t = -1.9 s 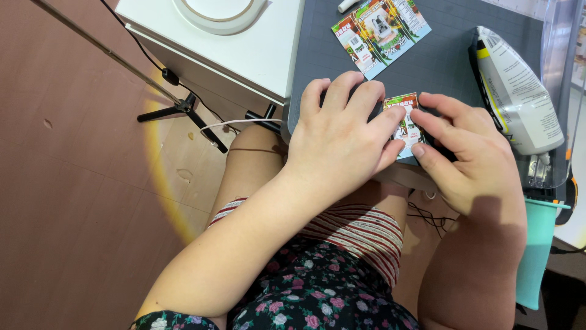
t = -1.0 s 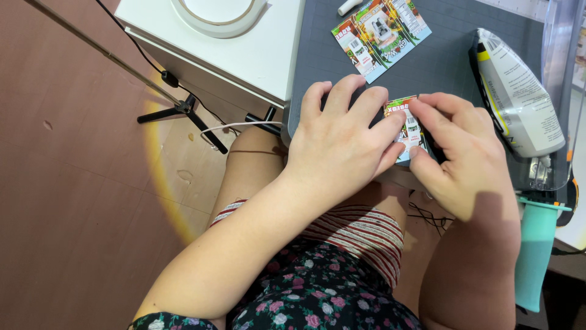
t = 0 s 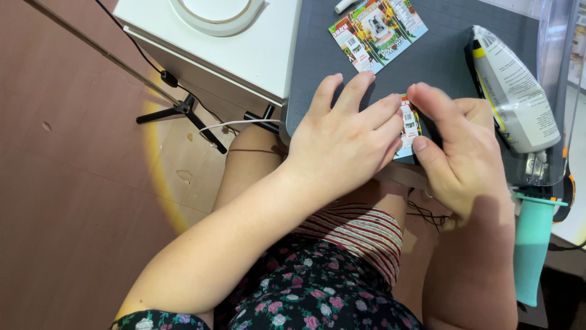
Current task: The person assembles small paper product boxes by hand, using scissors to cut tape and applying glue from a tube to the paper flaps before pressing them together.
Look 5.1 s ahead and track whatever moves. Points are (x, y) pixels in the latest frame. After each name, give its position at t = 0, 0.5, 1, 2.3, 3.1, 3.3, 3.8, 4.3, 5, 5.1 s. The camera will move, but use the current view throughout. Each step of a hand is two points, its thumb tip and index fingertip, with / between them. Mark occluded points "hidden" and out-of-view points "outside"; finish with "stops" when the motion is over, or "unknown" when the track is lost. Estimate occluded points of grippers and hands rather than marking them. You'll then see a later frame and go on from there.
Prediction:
left hand: (398, 130)/(388, 116) (397, 133)/(387, 117) (396, 127)/(385, 123) (391, 139)/(393, 99) (387, 131)/(393, 98) (385, 131)/(393, 99) (394, 134)/(392, 101) (395, 134)/(393, 101) (396, 139)/(392, 107) (396, 139)/(391, 106)
right hand: (418, 136)/(410, 99) (436, 172)/(436, 141) (425, 168)/(405, 147) (427, 124)/(399, 108) (425, 148)/(403, 143) (430, 161)/(406, 157) (413, 128)/(414, 117) (410, 125)/(411, 117) (418, 136)/(419, 118) (411, 147)/(418, 120)

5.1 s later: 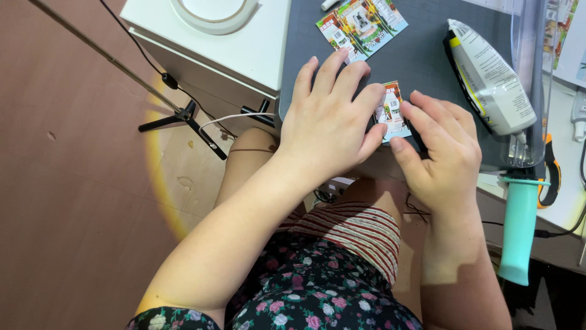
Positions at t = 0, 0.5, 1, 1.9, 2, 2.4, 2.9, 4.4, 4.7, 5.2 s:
small folded colorful paper packet: (390, 112) (388, 112) (387, 112) (377, 96) (379, 85) (408, 86) (430, 70) (468, 68) (460, 74) (440, 82)
left hand: (382, 124)/(375, 93) (374, 112)/(378, 92) (373, 117)/(387, 89) (386, 124)/(387, 96) (391, 103)/(385, 88) (419, 52)/(410, 71) (417, 102)/(399, 105) (374, 104)/(380, 74) (426, 95)/(419, 54) (423, 109)/(389, 123)
right hand: (396, 130)/(401, 106) (383, 145)/(384, 111) (380, 139)/(386, 133) (419, 133)/(437, 94) (429, 121)/(447, 84) (419, 108)/(442, 66) (441, 97)/(461, 65) (458, 94)/(512, 53) (449, 99)/(501, 54) (422, 113)/(477, 53)

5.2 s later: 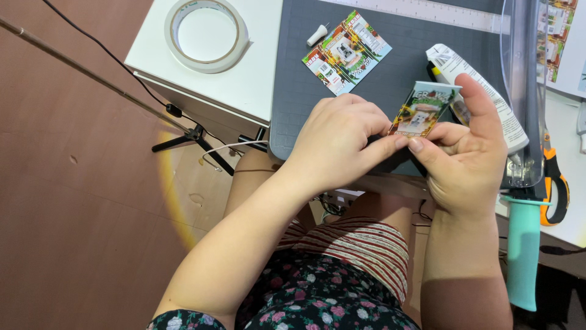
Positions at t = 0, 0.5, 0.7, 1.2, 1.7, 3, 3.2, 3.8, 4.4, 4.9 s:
small folded colorful paper packet: (424, 110) (416, 110) (415, 112) (431, 106) (404, 119) (380, 144) (377, 140) (386, 132) (389, 124) (404, 114)
left hand: (406, 139)/(376, 151) (404, 147)/(367, 147) (404, 149)/(369, 144) (394, 133)/(382, 129) (391, 144)/(393, 83) (385, 131)/(400, 109) (384, 133)/(402, 88) (386, 139)/(397, 70) (383, 119)/(384, 57) (394, 153)/(384, 56)
right hand: (410, 139)/(461, 80) (416, 135)/(456, 84) (414, 135)/(453, 82) (427, 133)/(467, 78) (411, 145)/(446, 83) (379, 159)/(418, 89) (372, 162)/(415, 86) (375, 159)/(416, 82) (397, 142)/(421, 87) (410, 131)/(448, 76)

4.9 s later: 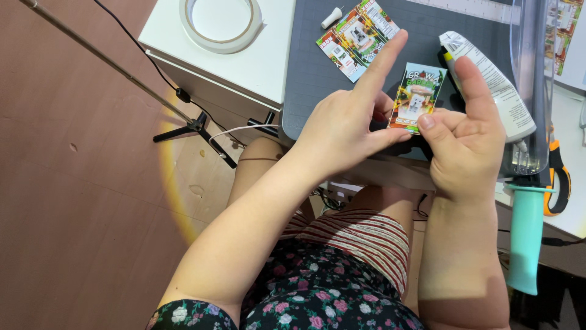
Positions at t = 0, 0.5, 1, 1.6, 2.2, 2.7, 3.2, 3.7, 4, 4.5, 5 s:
small folded colorful paper packet: (417, 99) (435, 95) (420, 99) (428, 134) (425, 153) (416, 120) (406, 128) (418, 130) (434, 123) (427, 124) (424, 121)
left hand: (406, 137)/(401, 38) (393, 121)/(401, 45) (398, 127)/(396, 39) (399, 126)/(407, 109) (398, 135)/(403, 132) (420, 141)/(411, 61) (404, 138)/(410, 117) (411, 132)/(383, 138) (400, 122)/(388, 130) (403, 131)/(413, 58) (398, 126)/(408, 55)
right hand: (422, 116)/(461, 62) (440, 114)/(479, 67) (409, 131)/(460, 65) (409, 128)/(424, 114) (401, 129)/(414, 127) (448, 127)/(440, 115) (440, 126)/(464, 95) (444, 120)/(471, 102) (466, 117)/(495, 98) (426, 120)/(484, 72) (451, 111)/(501, 65)

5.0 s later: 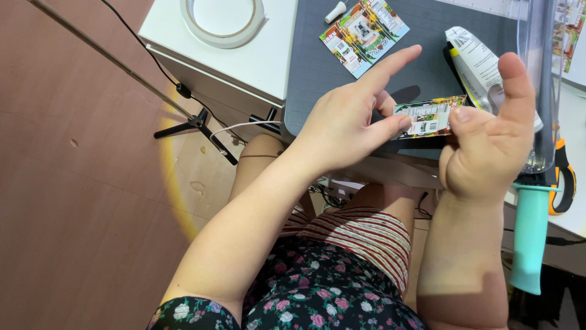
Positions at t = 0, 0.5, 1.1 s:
small folded colorful paper packet: (428, 117) (421, 109) (414, 110)
left hand: (403, 123)/(414, 50) (416, 146)/(420, 55) (416, 142)/(425, 86)
right hand: (456, 107)/(509, 60) (448, 107)/(495, 61) (415, 127)/(424, 86)

